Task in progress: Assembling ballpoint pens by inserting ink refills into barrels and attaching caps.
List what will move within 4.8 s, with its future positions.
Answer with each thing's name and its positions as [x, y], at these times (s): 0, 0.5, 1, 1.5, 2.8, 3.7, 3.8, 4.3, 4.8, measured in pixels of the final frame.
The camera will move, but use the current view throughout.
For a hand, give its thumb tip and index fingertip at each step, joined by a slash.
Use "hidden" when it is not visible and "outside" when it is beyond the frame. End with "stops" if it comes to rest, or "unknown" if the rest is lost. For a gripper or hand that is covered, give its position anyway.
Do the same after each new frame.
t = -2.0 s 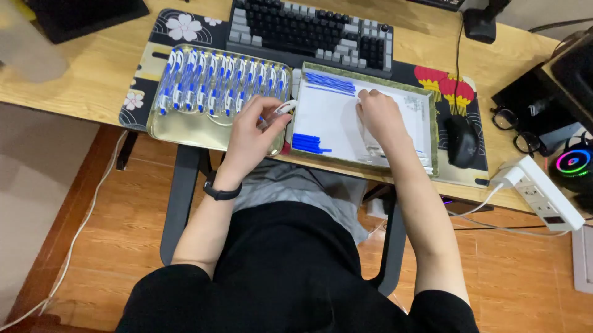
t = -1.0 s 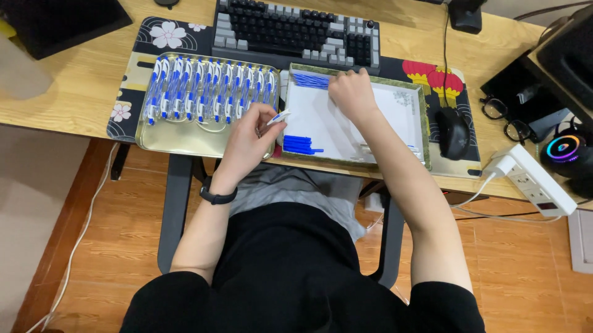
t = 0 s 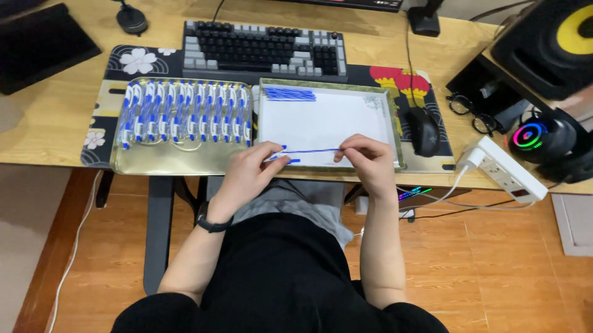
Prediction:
clear pen barrel with white clip: [271, 157] [266, 161] [266, 163] [258, 156] [275, 159] [280, 162] [282, 164] [290, 160] [290, 167]
blue pen plunger cap: hidden hidden hidden hidden [316, 146] [303, 157] [303, 159] [308, 159] [308, 167]
left hand: [287, 159]/[286, 152] [280, 162]/[286, 157] [279, 161]/[283, 157] [275, 157]/[274, 146] [289, 158]/[293, 154] [293, 163]/[297, 157] [296, 165]/[298, 159] [276, 162]/[284, 154] [280, 168]/[288, 162]
right hand: [343, 149]/[341, 147] [346, 148]/[343, 146] [343, 150]/[340, 147] [295, 137]/[291, 116] [309, 150]/[313, 139] [313, 157]/[310, 152] [313, 159]/[310, 156] [316, 158]/[313, 156] [313, 166]/[313, 163]

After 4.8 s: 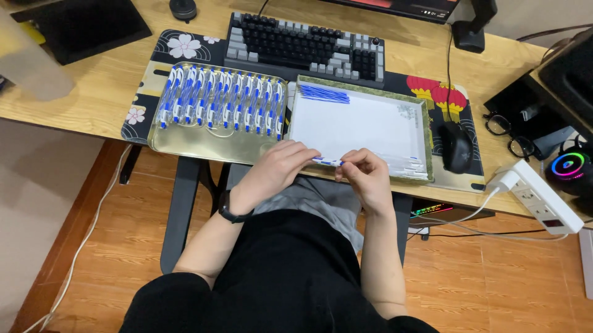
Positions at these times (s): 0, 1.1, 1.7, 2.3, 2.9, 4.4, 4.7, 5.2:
clear pen barrel with white clip: [321, 161] [325, 159] [329, 165] [329, 167] [170, 83] [177, 94] hidden hidden
left hand: [313, 160]/[321, 156] [318, 160]/[325, 155] [321, 164]/[327, 159] [321, 167]/[332, 160] [171, 86]/[173, 82] [187, 96]/[182, 94] [190, 97]/[182, 92] [194, 96]/[185, 96]
right hand: [343, 163]/[343, 161] [363, 160]/[335, 151] [351, 163]/[337, 164] [353, 162]/[336, 166] [467, 143]/[483, 134] [444, 144]/[458, 125] stops

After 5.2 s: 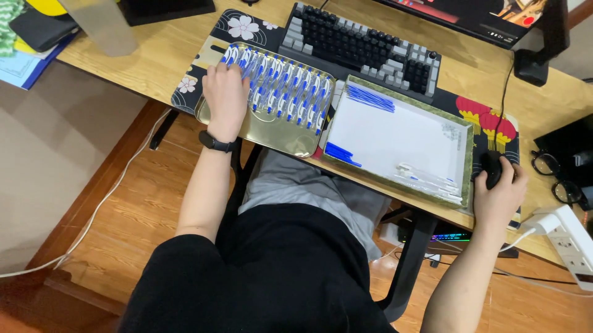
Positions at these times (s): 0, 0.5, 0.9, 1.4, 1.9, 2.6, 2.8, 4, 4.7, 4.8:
black computer mouse: [493, 171] [493, 170] [492, 170] [506, 177] stops
clear pen barrel with white clip: hidden hidden hidden hidden [422, 170] [416, 146] [382, 151] [363, 153] [354, 141] [356, 143]
left hand: [245, 78]/[237, 77] [250, 78]/[238, 76] [248, 70]/[238, 76] [295, 95]/[293, 99] [306, 103]/[306, 109] [367, 153]/[374, 140] [379, 158]/[391, 146] [363, 160]/[370, 152] [357, 148]/[359, 140] [355, 148]/[361, 141]
right hand: [486, 173]/[502, 158] [485, 173]/[502, 159] [484, 173]/[506, 157] [451, 159]/[449, 153] [421, 170]/[415, 164] [410, 145]/[408, 138] [391, 154]/[384, 148] [450, 130]/[448, 122] [433, 135]/[435, 131] [424, 139]/[427, 135]

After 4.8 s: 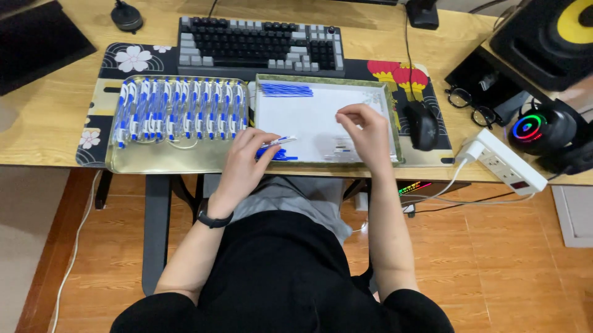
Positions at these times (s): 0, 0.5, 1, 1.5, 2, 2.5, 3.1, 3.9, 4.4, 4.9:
clear pen barrel with white clip: [276, 142] [282, 148] [279, 151] [269, 138] [269, 141] [265, 137] [259, 137] [266, 143] stops
small metal spring: [337, 117] [301, 148] [300, 148] hidden hidden hidden hidden hidden hidden hidden
thin blue ink refill: hidden hidden hidden hidden hidden [296, 110] [297, 141] [316, 116] [314, 120] hidden
left hand: [277, 147]/[279, 139] [281, 152]/[285, 145] [281, 155]/[285, 148] [270, 143]/[271, 134] [271, 146]/[271, 137] [268, 143]/[267, 134] [267, 141]/[265, 140] [271, 147]/[270, 138] stops
right hand: [338, 116]/[339, 112] [307, 149]/[306, 143] [304, 148]/[303, 144] [291, 118]/[292, 110] [297, 95]/[295, 96] [306, 111]/[307, 106] [306, 145]/[302, 142] [329, 109]/[321, 103] [322, 113]/[317, 108] [277, 149]/[274, 145]

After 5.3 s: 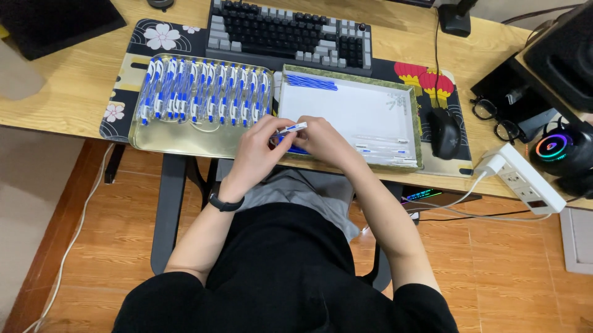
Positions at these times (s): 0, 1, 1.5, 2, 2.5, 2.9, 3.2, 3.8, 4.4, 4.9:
clear pen barrel with white clip: [289, 129] [292, 135] [288, 144] [289, 144] [288, 144] [289, 143] [291, 144] [295, 147] [309, 145] [311, 146]
blue pen plunger cap: hidden [319, 125] [311, 135] [310, 138] [311, 138] [313, 136] [310, 140] [309, 146] [326, 145] [329, 149]
left hand: [293, 134]/[295, 125] [297, 139]/[306, 126] [306, 144]/[311, 134] [305, 144]/[308, 136] [304, 144]/[306, 137] [304, 144]/[306, 136] [305, 146]/[309, 138] [308, 152]/[309, 129] [299, 142]/[307, 140] [303, 146]/[312, 141]
right hand: [292, 140]/[294, 136] [324, 126]/[325, 117] [320, 134]/[320, 127] [315, 139]/[312, 132] [322, 137]/[319, 130] [324, 136]/[322, 129] [316, 143]/[314, 137] [311, 149]/[308, 144] [329, 147]/[318, 141] [338, 147]/[320, 139]

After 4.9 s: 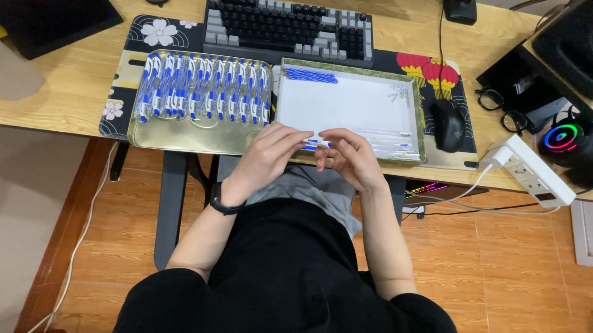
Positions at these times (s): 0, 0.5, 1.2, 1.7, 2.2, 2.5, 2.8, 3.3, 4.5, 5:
clear pen barrel with white clip: [311, 142] [312, 143] [310, 144] [188, 70] [191, 73] hidden hidden hidden hidden hidden
blue pen plunger cap: [329, 144] [330, 145] [330, 145] [200, 48] hidden hidden hidden hidden hidden hidden
clear pen barrel with white clip: hidden hidden hidden hidden hidden hidden hidden hidden [379, 122] [313, 129]
left hand: [302, 142]/[311, 137] [302, 141]/[311, 136] [303, 143]/[312, 136] [191, 79]/[190, 70] [194, 77]/[190, 70] [194, 78]/[190, 73] [194, 81]/[191, 75] [193, 81]/[189, 77] [229, 90]/[228, 84] [307, 130]/[311, 124]
right hand: [339, 143]/[321, 135] [337, 139]/[316, 138] [333, 139]/[319, 141] [390, 130]/[378, 120] [411, 136]/[399, 127] [409, 137]/[396, 129] [407, 137]/[393, 130] [408, 136]/[395, 131] [380, 126]/[376, 119] [323, 133]/[314, 127]

